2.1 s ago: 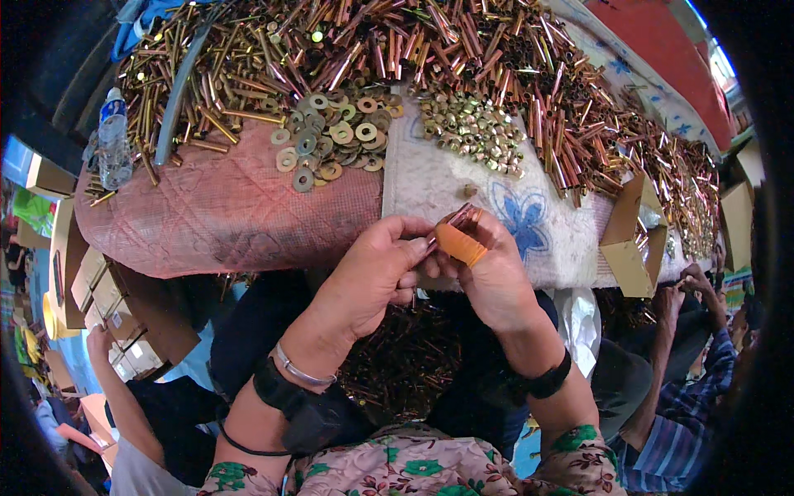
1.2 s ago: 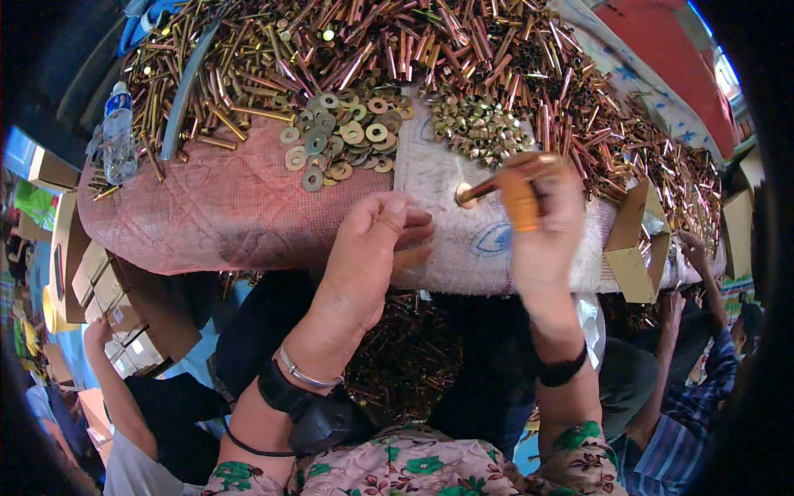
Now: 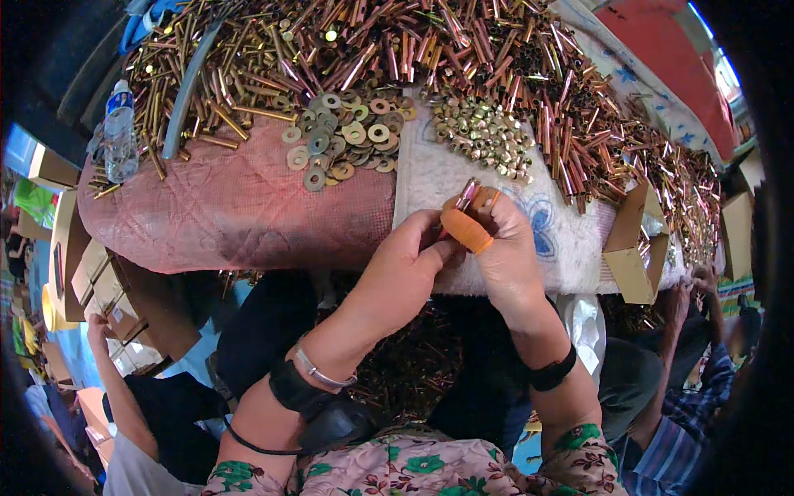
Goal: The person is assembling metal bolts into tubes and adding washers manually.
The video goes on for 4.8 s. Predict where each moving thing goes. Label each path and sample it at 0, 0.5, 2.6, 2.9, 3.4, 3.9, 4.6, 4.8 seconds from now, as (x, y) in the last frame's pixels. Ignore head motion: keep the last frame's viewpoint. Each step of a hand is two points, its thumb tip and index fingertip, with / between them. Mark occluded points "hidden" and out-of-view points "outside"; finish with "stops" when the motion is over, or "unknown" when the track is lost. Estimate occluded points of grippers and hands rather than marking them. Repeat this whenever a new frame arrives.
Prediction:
copper-colored sleeved bolt with washer: (460, 206) (444, 214) (474, 415) (475, 429) (474, 434) (471, 432) (462, 424) (458, 426)
small brass cone nut: (476, 199) (476, 199) (509, 419) (508, 437) (501, 443) (494, 440) (484, 432) (481, 436)
left hand: (449, 239)/(453, 219) (438, 238)/(449, 228) (451, 431)/(463, 424) (453, 441)/(463, 436) (456, 448)/(463, 441) (457, 449)/(462, 438) (449, 441)/(456, 432) (443, 440)/(451, 430)
right hand: (451, 219)/(456, 213) (502, 201)/(501, 189) (505, 408)/(512, 386) (508, 422)/(510, 401) (501, 422)/(502, 414) (499, 415)/(496, 411) (489, 408)/(486, 403) (489, 411)/(484, 408)

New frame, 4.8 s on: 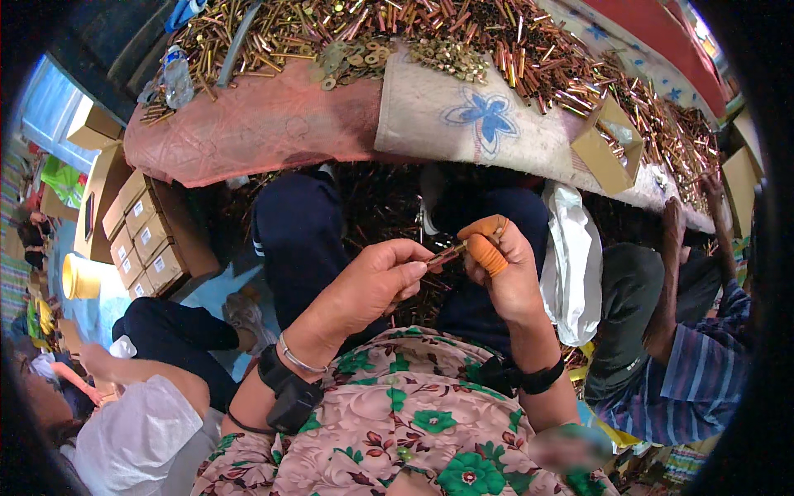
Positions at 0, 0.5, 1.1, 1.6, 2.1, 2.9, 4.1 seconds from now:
left hand: (429, 266)/(438, 266) (425, 267)/(434, 265) (422, 264)/(430, 264) (419, 264)/(427, 263) (414, 257)/(419, 256) (357, 116)/(354, 105) (389, 78)/(372, 59)
right hand: (471, 238)/(468, 240) (465, 229)/(467, 238) (464, 230)/(464, 244) (461, 235)/(458, 240) (452, 230)/(450, 235) (475, 109)/(476, 106) (464, 89)/(471, 78)

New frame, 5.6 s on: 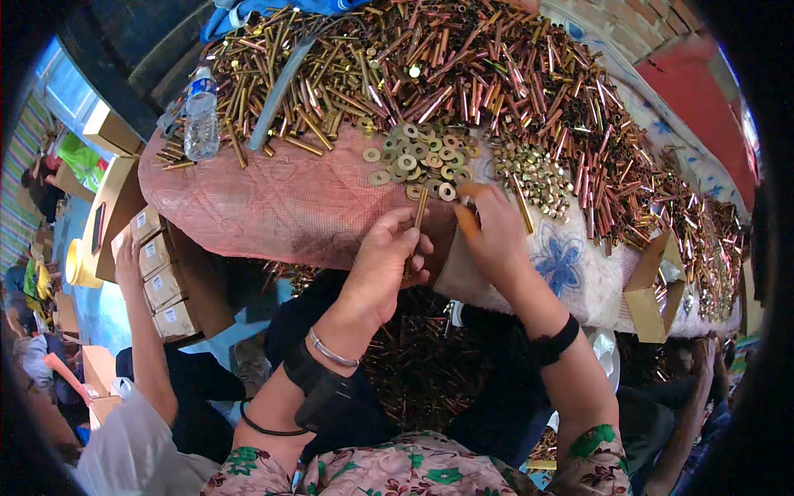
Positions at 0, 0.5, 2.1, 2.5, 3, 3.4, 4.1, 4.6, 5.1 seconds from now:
brass bolt: (419, 213) (428, 215) (483, 243) (483, 252) (466, 238) (481, 253) (491, 258) (488, 262) (486, 269)
copper-colored sleeve tube: (522, 206) (522, 206) (540, 205) (521, 222) (472, 231) (487, 248) (495, 255) (493, 259) (491, 266)
small brass cone nut: hidden hidden hidden hidden hidden hidden (529, 250) (513, 249) (506, 260)
left hand: (419, 228)/(424, 216) (423, 235)/(427, 228) (470, 263)/(466, 266) (471, 263)/(465, 270) (467, 250)/(473, 251) (475, 267)/(482, 266) (481, 269)/(480, 269) (479, 272)/(476, 275) (474, 279)/(474, 279)
right hand: (464, 209)/(467, 191) (461, 201)/(464, 184) (534, 215)/(534, 209) (519, 237)/(515, 224) (486, 279)/(491, 257) (573, 226)/(577, 213) (540, 249)/(534, 237) (526, 254)/(520, 237) (519, 257)/(514, 249)

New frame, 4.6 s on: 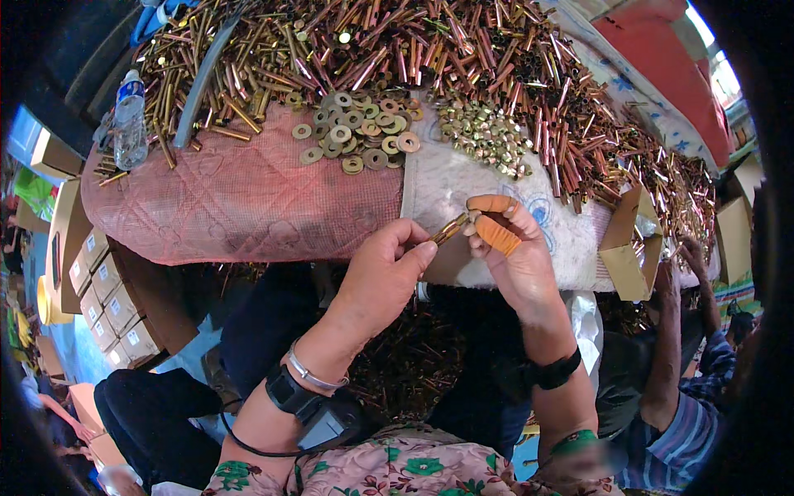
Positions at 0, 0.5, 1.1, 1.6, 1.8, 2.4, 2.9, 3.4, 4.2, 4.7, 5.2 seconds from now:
brass bolt: (444, 234) (443, 243) (443, 250) (443, 254) (443, 255) (450, 262) hidden hidden hidden hidden hidden
copper-colored sleeve tube: (449, 231) (448, 239) (448, 248) (448, 251) (448, 252) (455, 260) hidden hidden hidden hidden hidden
small brass cone nut: (471, 217) (465, 229) (464, 239) (467, 242) (469, 242) (475, 252) hidden hidden hidden hidden hidden
brass bolt: hidden hidden hidden hidden hidden hidden hidden hidden hidden (307, 123) (377, 178)
copper-colored sleeve tube: hidden hidden hidden hidden hidden hidden hidden (468, 162) (461, 169) (465, 167) (447, 150)
left hand: (435, 247)/(432, 251) (430, 255)/(431, 255) (427, 263)/(422, 263) (429, 266)/(422, 267) (430, 266)/(422, 267) (431, 274)/(424, 272) (406, 304)/(411, 298) (405, 278)/(401, 274) (252, 142)/(253, 128) (285, 151)/(287, 131) (368, 202)/(374, 202)
right hand: (488, 220)/(478, 202) (479, 225)/(473, 217) (475, 223)/(474, 237) (473, 230)/(474, 244) (476, 232)/(474, 244) (492, 228)/(490, 233) (553, 182)/(562, 164) (466, 190)/(475, 182) (460, 188)/(474, 182) (457, 188)/(471, 184) (453, 173)/(462, 158)

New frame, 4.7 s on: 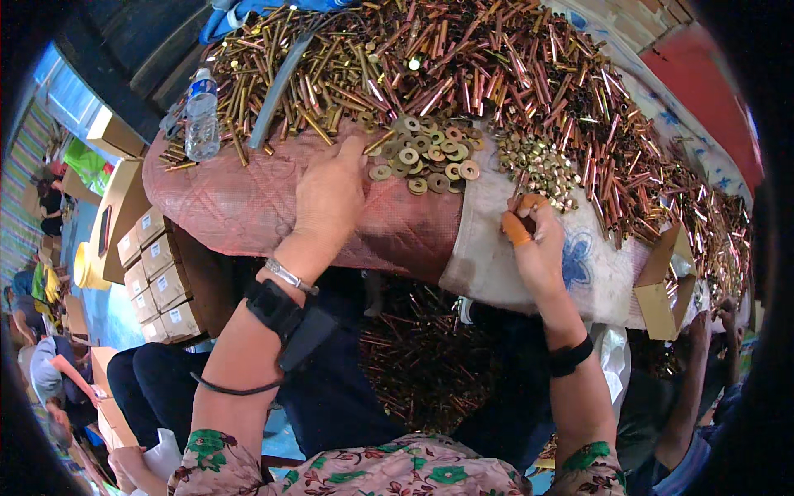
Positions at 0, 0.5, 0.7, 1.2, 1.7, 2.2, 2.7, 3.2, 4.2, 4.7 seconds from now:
brass bolt: (377, 143) (437, 201) (438, 200) (447, 201) (464, 215) (477, 228) (474, 218) (483, 219) (486, 226) (481, 227)
copper-colored sleeve tube: (516, 198) (502, 182) (492, 168) (490, 169) (488, 169) (488, 169) (495, 178) (519, 179) (492, 216) (482, 215)
flat metal washer: (469, 170) (469, 170) (469, 170) (471, 172) (476, 192) stops
left hand: (355, 166)/(358, 148) (427, 222)/(432, 222) (430, 221)/(437, 221) (440, 221)/(447, 222) (452, 233)/(458, 236) (462, 245)/(470, 230) (470, 227)/(470, 234) (473, 230)/(471, 237) (474, 228)/(477, 224) (473, 241)/(470, 238)
right hand: (507, 217)/(521, 214) (506, 202)/(514, 188) (500, 194)/(510, 175) (481, 184)/(496, 168) (488, 200)/(485, 190) (493, 223)/(494, 222) (511, 205)/(520, 194) (520, 202)/(519, 191) (478, 252)/(480, 238) (522, 188)/(519, 175)

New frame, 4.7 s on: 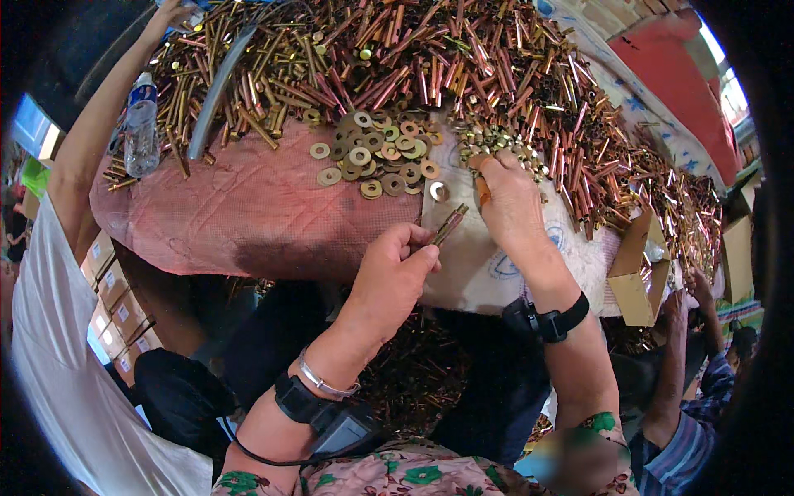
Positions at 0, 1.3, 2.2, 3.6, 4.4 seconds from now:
brass bolt: (445, 229) (451, 235) (448, 249) (447, 265) hidden
copper-colored sleeve tube: (449, 224) (456, 235) (451, 251) (434, 272) hidden
small brass cone nut: hidden (476, 215) (472, 238) (475, 254) hidden
left hand: (437, 246)/(434, 242) (441, 251)/(437, 255) (432, 261)/(427, 258) (434, 274)/(424, 267) (283, 164)/(277, 155)
right hand: (488, 182)/(484, 169) (489, 213)/(477, 203) (479, 214)/(478, 220) (477, 237)/(479, 256) (483, 213)/(484, 212)

